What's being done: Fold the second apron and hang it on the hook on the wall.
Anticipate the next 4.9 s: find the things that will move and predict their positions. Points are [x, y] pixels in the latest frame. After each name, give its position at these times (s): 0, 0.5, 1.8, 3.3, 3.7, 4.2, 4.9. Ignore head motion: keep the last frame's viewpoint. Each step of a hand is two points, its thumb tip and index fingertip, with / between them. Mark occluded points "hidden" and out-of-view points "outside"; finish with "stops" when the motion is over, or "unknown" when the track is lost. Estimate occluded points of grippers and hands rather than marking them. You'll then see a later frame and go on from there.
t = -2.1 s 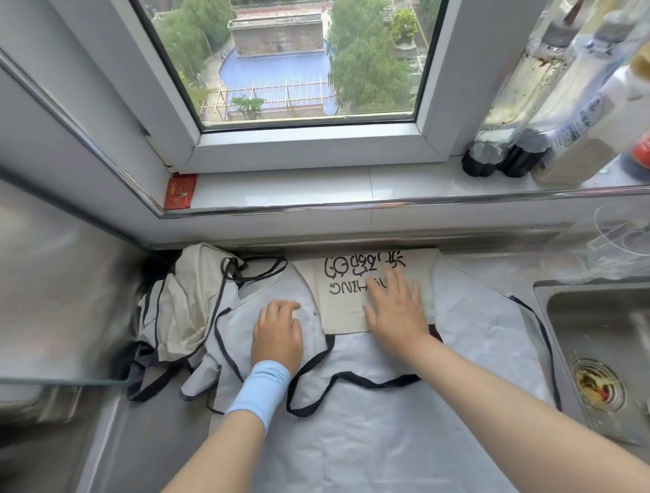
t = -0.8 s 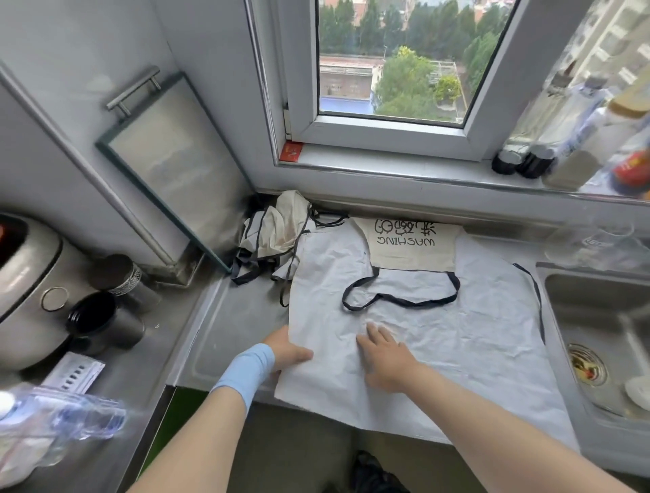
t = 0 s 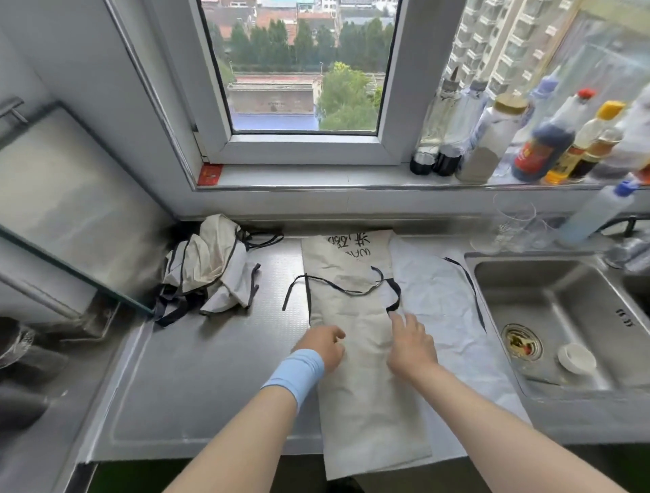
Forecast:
beige apron with black straps and lettering: [381, 351] [362, 358] [355, 321] [362, 333] [362, 348] [320, 343] [345, 335]
left hand: [341, 343]/[344, 333] [320, 344]/[321, 339] [329, 275]/[319, 250] [392, 376]/[386, 333] [386, 304]/[382, 318] [278, 361]/[283, 361] [332, 383]/[338, 389]
right hand: [398, 352]/[392, 318] [363, 319]/[364, 309] [362, 276]/[360, 263] [422, 365]/[455, 333] [390, 344]/[399, 340] [332, 362]/[329, 344] [356, 386]/[347, 399]

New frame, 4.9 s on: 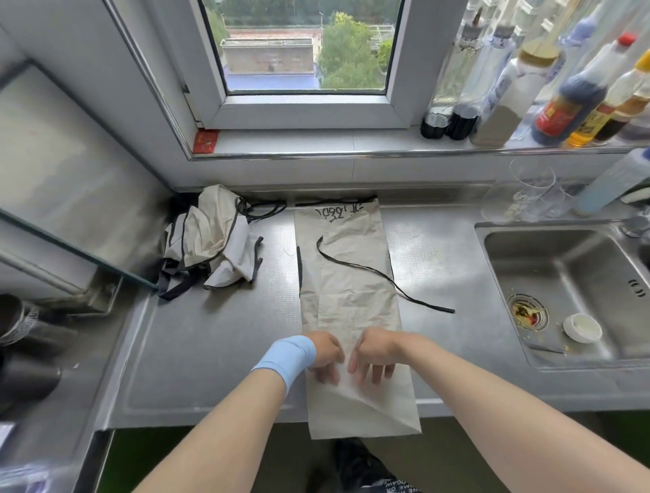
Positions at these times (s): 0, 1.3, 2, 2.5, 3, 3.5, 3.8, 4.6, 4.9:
beige apron with black straps and lettering: [350, 310] [346, 302] [354, 284] [348, 269] [349, 278] [343, 290] [341, 296] [332, 317] [336, 326]
left hand: [337, 357]/[344, 363] [280, 254]/[272, 248] [377, 200]/[370, 200] [363, 190]/[361, 197] [347, 240]/[345, 222] [328, 272]/[311, 255] [331, 284]/[326, 273] [333, 406]/[331, 351] [344, 442]/[339, 378]
right hand: [362, 361]/[352, 373] [363, 244]/[356, 231] [376, 214]/[375, 205] [367, 208]/[364, 202] [364, 212]/[366, 193] [341, 239]/[347, 219] [340, 271]/[344, 251] [363, 420]/[346, 365] [388, 415]/[368, 377]

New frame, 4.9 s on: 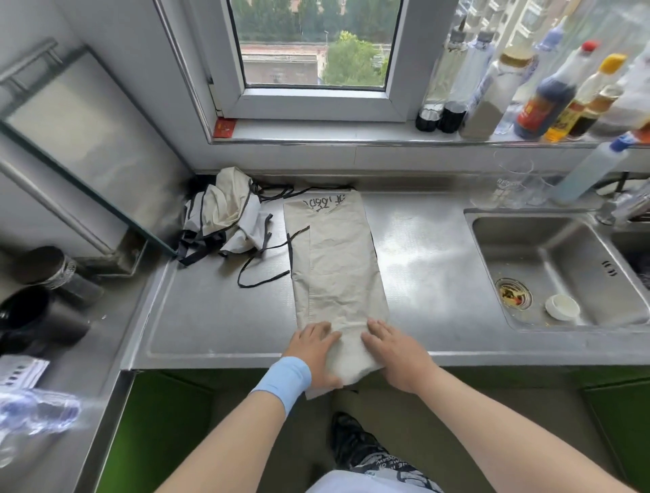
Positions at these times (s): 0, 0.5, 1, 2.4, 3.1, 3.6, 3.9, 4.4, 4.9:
beige apron with black straps and lettering: [338, 285] [351, 302] [355, 282] [348, 292] [349, 288] [349, 266] [347, 260] [351, 255] [343, 258]
left hand: [343, 380]/[340, 330] [333, 317]/[328, 319] [340, 272]/[343, 256] [317, 343]/[347, 319] [335, 341]/[346, 320] [328, 277]/[320, 279] [313, 253]/[303, 262] [351, 259]/[350, 239] [326, 256]/[320, 239]
right hand: [382, 362]/[365, 331] [370, 308]/[372, 299] [380, 260]/[376, 266] [364, 362]/[354, 315] [386, 351]/[361, 310] [380, 267]/[387, 274] [381, 239]/[388, 246] [376, 243]/[381, 226] [360, 251]/[361, 231]

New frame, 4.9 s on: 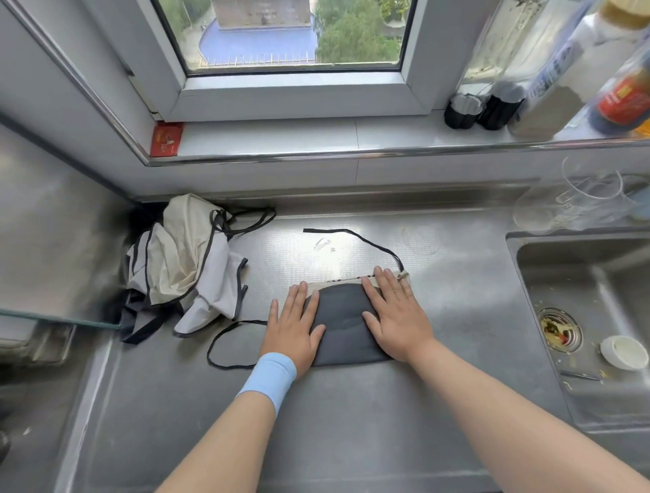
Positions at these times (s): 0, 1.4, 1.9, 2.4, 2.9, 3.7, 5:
beige apron with black straps and lettering: [343, 322] [350, 303] [350, 309] [352, 313] [353, 328] [353, 326] [346, 308]
left hand: [320, 324]/[312, 292] [313, 301]/[294, 312] [317, 312]/[304, 324] [328, 327]/[325, 308] [318, 374]/[322, 369] [318, 381]/[319, 363] [309, 315]/[310, 308]
right hand: [366, 311]/[366, 278] [383, 286]/[404, 303] [388, 301]/[394, 309] [381, 333]/[373, 313] [381, 360]/[390, 362] [388, 357]/[388, 347] [383, 305]/[381, 293]

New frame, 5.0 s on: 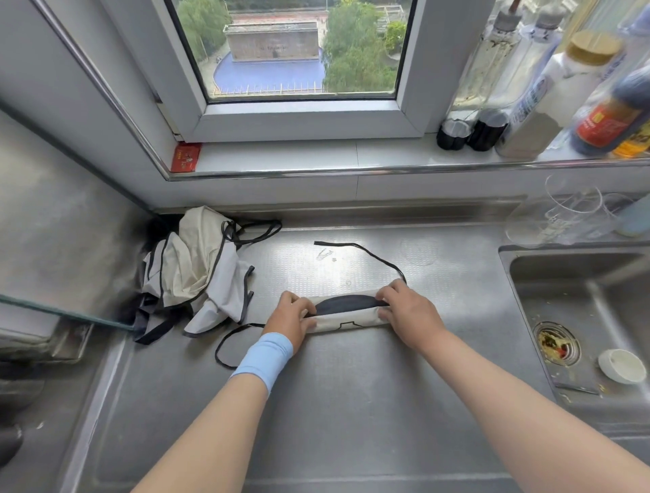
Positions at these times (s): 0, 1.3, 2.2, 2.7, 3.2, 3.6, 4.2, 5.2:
beige apron with black straps and lettering: [346, 313] [348, 298] [336, 317] [314, 383] [312, 446] outside [308, 427] [209, 363]
left hand: [312, 319]/[313, 312] [325, 310]/[328, 306] [329, 345]/[339, 335] [313, 434]/[327, 389] [321, 472]/[342, 427] [318, 486]/[321, 432] [337, 470]/[338, 436] [224, 383]/[231, 389]
right hand: [382, 311]/[380, 299] [375, 306]/[365, 295] [364, 316]/[341, 288] [330, 344]/[320, 328] [324, 403]/[309, 409] [272, 472]/[276, 474] [288, 387]/[301, 380] [317, 390]/[315, 407]

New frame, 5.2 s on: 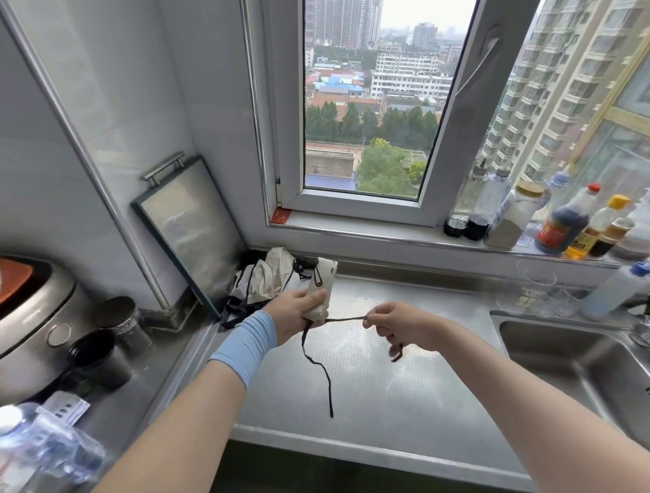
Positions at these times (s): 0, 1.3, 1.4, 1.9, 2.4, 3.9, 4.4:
beige apron with black straps and lettering: [318, 290] [345, 303] [350, 312] [371, 350] [355, 336] [353, 357] [354, 376]
left hand: [329, 294]/[330, 300] [341, 291]/[351, 299] [346, 299]/[355, 306] [362, 327]/[371, 332] [348, 315]/[359, 322] [346, 342]/[346, 355] [353, 354]/[351, 366]
right hand: [366, 324]/[365, 331] [344, 351]/[332, 349] [358, 346]/[355, 352] [371, 316]/[368, 329] [358, 322]/[361, 333] [349, 348]/[350, 338] [361, 356]/[363, 354]

